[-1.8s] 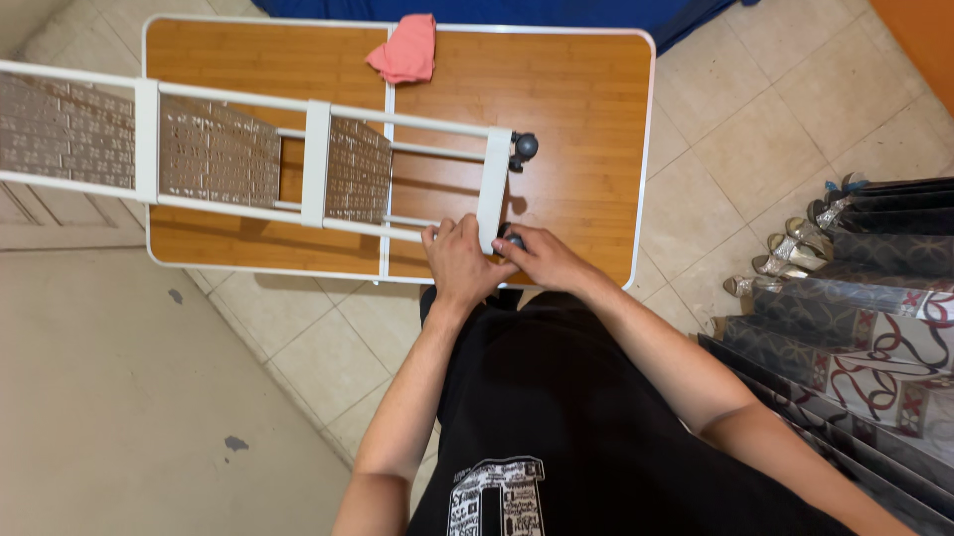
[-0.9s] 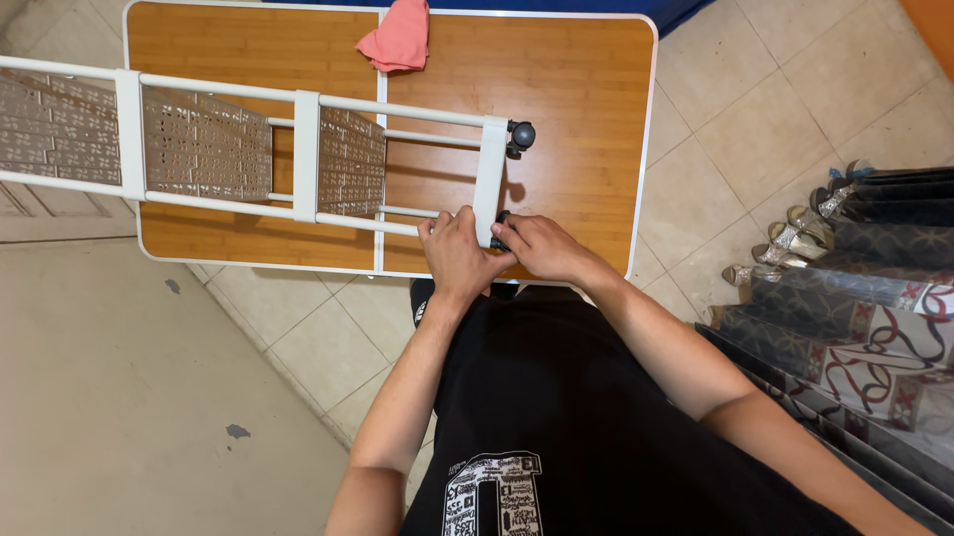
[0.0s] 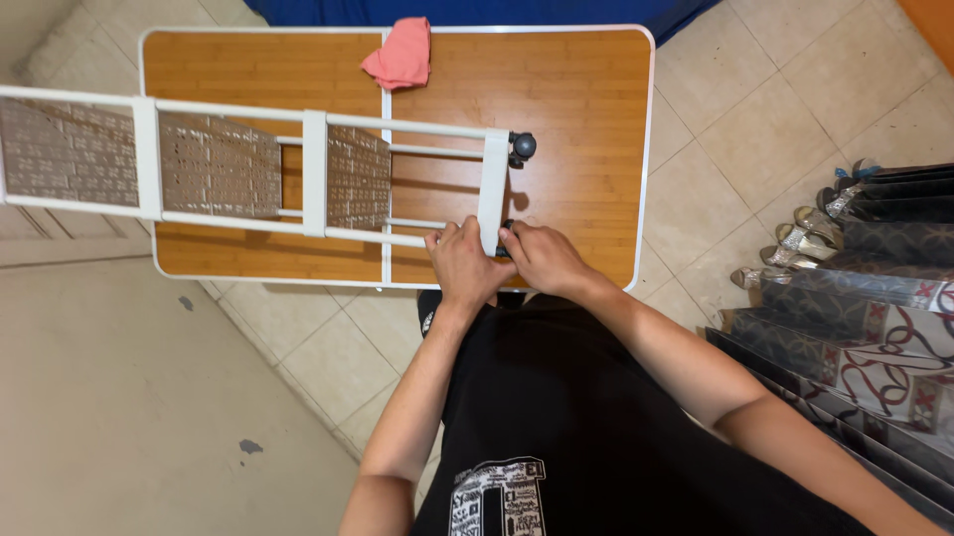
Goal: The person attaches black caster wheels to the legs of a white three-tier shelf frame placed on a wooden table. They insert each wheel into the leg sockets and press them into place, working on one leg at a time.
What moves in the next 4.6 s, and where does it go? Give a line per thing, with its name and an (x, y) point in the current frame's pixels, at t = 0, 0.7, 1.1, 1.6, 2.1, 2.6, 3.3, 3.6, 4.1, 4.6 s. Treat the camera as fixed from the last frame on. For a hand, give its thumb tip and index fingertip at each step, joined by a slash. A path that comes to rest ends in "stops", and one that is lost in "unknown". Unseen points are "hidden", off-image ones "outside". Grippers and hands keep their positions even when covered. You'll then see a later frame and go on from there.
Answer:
black caster wheel: (505, 247) (520, 242) (520, 237) (522, 236) (517, 239) (515, 252) (514, 247) stops
left hand: (509, 242)/(483, 239) (517, 259)/(480, 203) (516, 257)/(482, 202) (521, 259)/(479, 200) (522, 259)/(478, 201) (524, 272)/(481, 201) (523, 252)/(482, 220) (523, 248)/(482, 229) (518, 243)/(483, 232) (514, 244)/(482, 232)
right hand: (500, 233)/(516, 247) (505, 244)/(506, 246) (510, 256)/(510, 238) (517, 240)/(515, 240) (518, 250)/(511, 239) (515, 274)/(515, 247) (508, 241)/(517, 254) (503, 239)/(507, 252) stops

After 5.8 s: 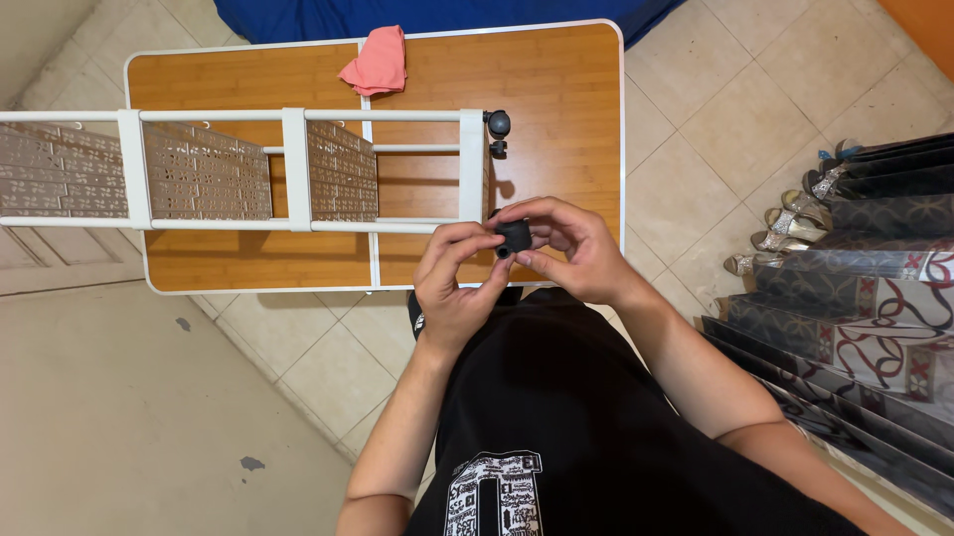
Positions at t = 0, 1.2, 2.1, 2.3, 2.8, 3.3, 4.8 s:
black caster wheel: (513, 237) (539, 244) (515, 248) (513, 252) (506, 258) (492, 272) (507, 281)
left hand: (510, 254)/(494, 237) (508, 267)/(499, 260) (495, 249)/(484, 224) (491, 252)/(487, 229) (489, 260)/(487, 236) (496, 286)/(490, 253) (532, 285)/(534, 256)
right hand: (518, 259)/(505, 219) (532, 269)/(528, 229) (519, 278)/(519, 241) (517, 280)/(519, 235) (508, 279)/(508, 240) (495, 283)/(520, 255) (559, 275)/(569, 264)

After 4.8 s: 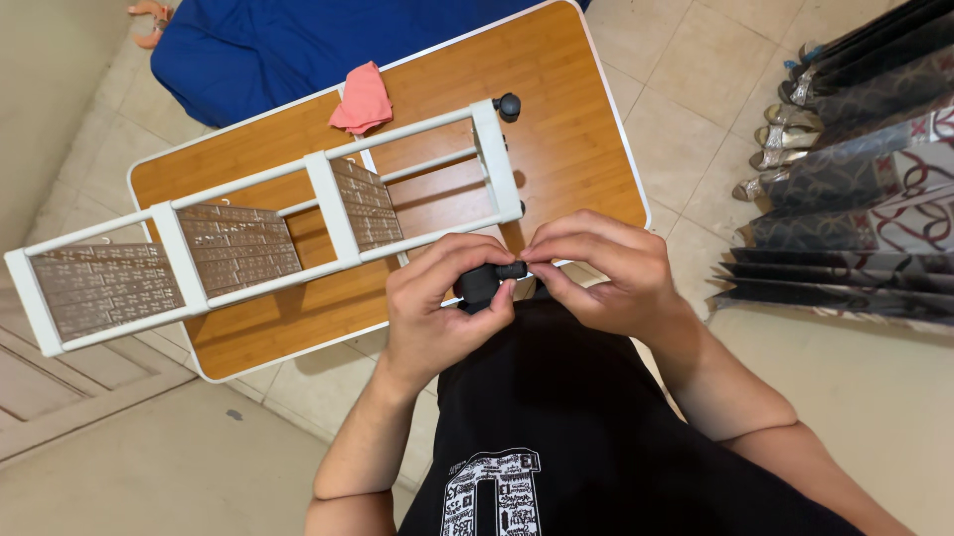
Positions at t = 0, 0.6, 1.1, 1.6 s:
black caster wheel: (483, 284) (520, 277) (503, 258) (475, 244)
left hand: (508, 281)/(499, 253) (549, 280)/(541, 252) (525, 252)/(507, 224) (500, 238)/(479, 218)
right hand: (532, 264)/(535, 250) (565, 255)/(569, 241) (534, 247)/(537, 232) (528, 227)/(516, 206)

